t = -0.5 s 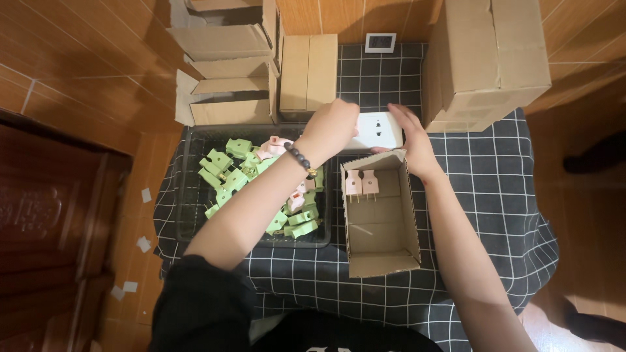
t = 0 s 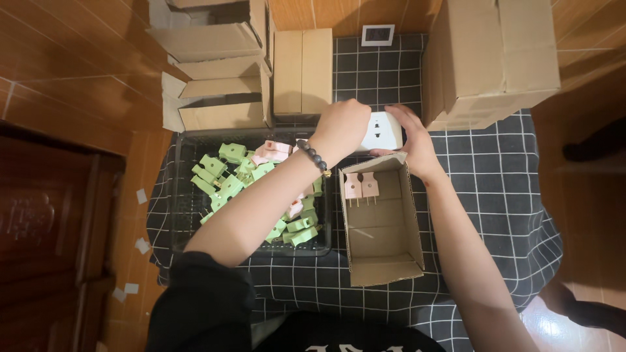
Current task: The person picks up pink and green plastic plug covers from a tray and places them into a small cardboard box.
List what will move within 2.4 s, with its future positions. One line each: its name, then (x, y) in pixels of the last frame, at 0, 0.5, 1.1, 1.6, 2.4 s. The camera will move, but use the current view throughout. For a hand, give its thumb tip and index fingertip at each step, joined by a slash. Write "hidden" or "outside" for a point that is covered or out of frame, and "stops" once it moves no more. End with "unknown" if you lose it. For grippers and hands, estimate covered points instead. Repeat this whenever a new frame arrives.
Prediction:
left hand: (359, 129)/(358, 125) (356, 139)/(352, 120) (360, 119)/(382, 119) (376, 127)/(381, 118) (384, 127)/(383, 120)

